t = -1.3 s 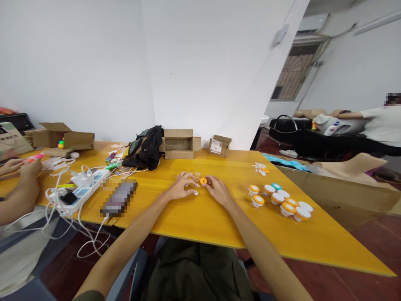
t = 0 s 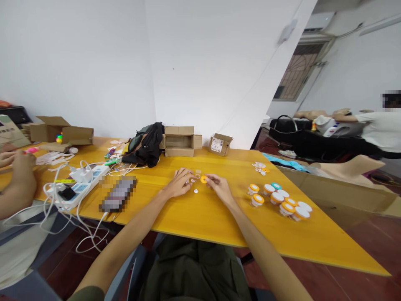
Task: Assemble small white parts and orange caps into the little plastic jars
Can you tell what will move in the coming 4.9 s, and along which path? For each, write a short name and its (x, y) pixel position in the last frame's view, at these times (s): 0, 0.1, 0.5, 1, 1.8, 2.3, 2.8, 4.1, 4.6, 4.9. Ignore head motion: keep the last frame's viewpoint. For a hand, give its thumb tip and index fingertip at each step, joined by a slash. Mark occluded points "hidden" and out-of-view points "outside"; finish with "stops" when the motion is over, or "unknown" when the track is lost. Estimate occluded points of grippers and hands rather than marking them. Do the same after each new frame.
round orange cap: (204, 179) (200, 182) (196, 188) (196, 190) stops
left hand: (191, 184)/(198, 181) (194, 187)/(198, 182) (197, 192)/(197, 188) (196, 193)/(196, 191) (186, 179)/(190, 178) (185, 179)/(189, 179) (185, 179)/(189, 180) (189, 186)/(189, 189) (191, 186)/(190, 188) (190, 190)/(189, 191)
right hand: (203, 179)/(201, 178) (201, 181)/(199, 181) (195, 186)/(194, 188) (197, 186)/(194, 189) (195, 190)/(193, 193) (196, 189)/(194, 193) (199, 183)/(197, 187) (197, 185)/(193, 187) (196, 187)/(193, 191) (196, 186)/(196, 191)

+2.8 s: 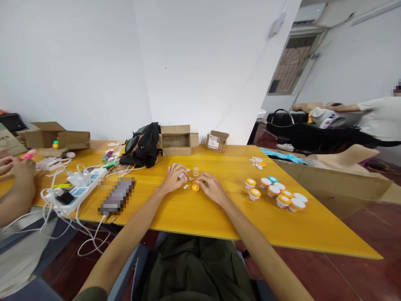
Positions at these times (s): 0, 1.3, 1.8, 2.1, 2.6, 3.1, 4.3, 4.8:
left hand: (183, 178)/(187, 178) (187, 185)/(188, 187) (189, 185)/(189, 186) (189, 188)/(188, 189) (188, 187)/(189, 188) (187, 187)/(187, 189) (195, 194)/(195, 190) (195, 194)/(195, 190)
right hand: (197, 181)/(195, 185) (195, 183)/(192, 185) (194, 185)/(191, 189) (194, 184)/(194, 189) (192, 184)/(189, 187) (189, 185)/(189, 188) (199, 185)/(197, 187) (199, 185)/(197, 189)

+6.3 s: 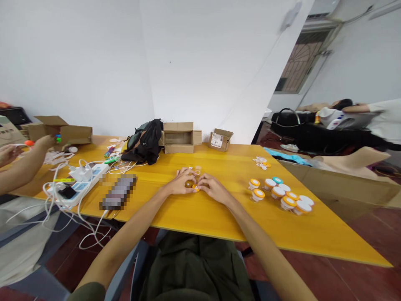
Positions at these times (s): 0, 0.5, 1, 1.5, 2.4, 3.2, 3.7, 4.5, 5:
small white plastic part: hidden hidden (193, 177) (193, 177) (193, 177) (195, 185) (196, 184) hidden hidden
left hand: (198, 192)/(196, 188) (198, 192)/(198, 186) (188, 184)/(189, 186) (187, 185)/(188, 187) (192, 179)/(192, 183) (197, 184)/(196, 188) stops

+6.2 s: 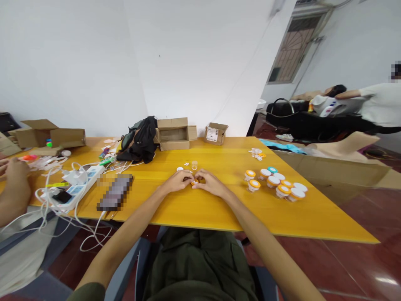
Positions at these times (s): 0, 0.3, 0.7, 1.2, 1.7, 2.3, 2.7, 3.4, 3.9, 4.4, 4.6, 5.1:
left hand: (191, 181)/(194, 185) (190, 181)/(193, 185) (190, 181)/(193, 185) (192, 181)/(193, 184) (191, 181)/(192, 184) (191, 182)/(193, 184) (191, 182)/(193, 184) (192, 181)/(192, 183) (193, 186)/(194, 179) (191, 181)/(194, 175) (181, 175)/(188, 167) (182, 176)/(187, 173)
right hand: (190, 187)/(193, 183) (191, 187)/(193, 183) (191, 187)/(193, 183) (191, 187)/(192, 183) (190, 187)/(192, 183) (190, 187)/(192, 182) (190, 188)/(192, 183) (190, 188)/(192, 182) (208, 168)/(205, 171) (199, 175)/(195, 177) (199, 175)/(192, 174) (199, 178)/(186, 174)

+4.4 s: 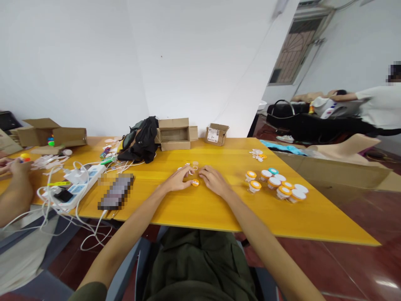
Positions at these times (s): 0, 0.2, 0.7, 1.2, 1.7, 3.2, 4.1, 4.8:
white plastic part with red markings: hidden (183, 173) (183, 173) hidden hidden (182, 193) (184, 179) (196, 165)
tiny white plastic piece: hidden (190, 173) (191, 172) (193, 173) (195, 173) (194, 171) hidden (199, 165)
left hand: (192, 182)/(194, 175) (182, 176)/(189, 167) (183, 176)/(187, 173) (188, 173)/(190, 176) (187, 167)/(190, 173) (188, 167)/(193, 170) (188, 180)/(184, 180) (198, 167)/(197, 167)
right hand: (200, 175)/(195, 177) (199, 175)/(192, 175) (200, 178)/(187, 175) (194, 177)/(191, 179) (196, 175)/(193, 174) (193, 173)/(191, 173) (191, 175)/(187, 179) (198, 166)/(194, 170)

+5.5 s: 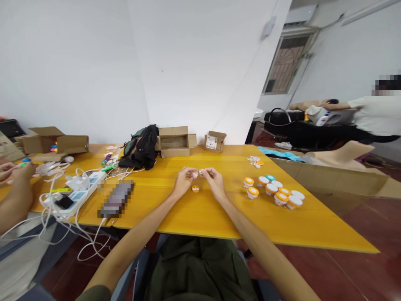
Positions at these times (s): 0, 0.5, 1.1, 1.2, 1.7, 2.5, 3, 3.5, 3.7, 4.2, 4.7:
right hand: (201, 170)/(200, 173) (198, 173)/(199, 175) (195, 177)/(195, 176) (195, 177)/(196, 176) (197, 176)/(198, 176) (199, 175)/(200, 174) (198, 176)/(199, 175) stops

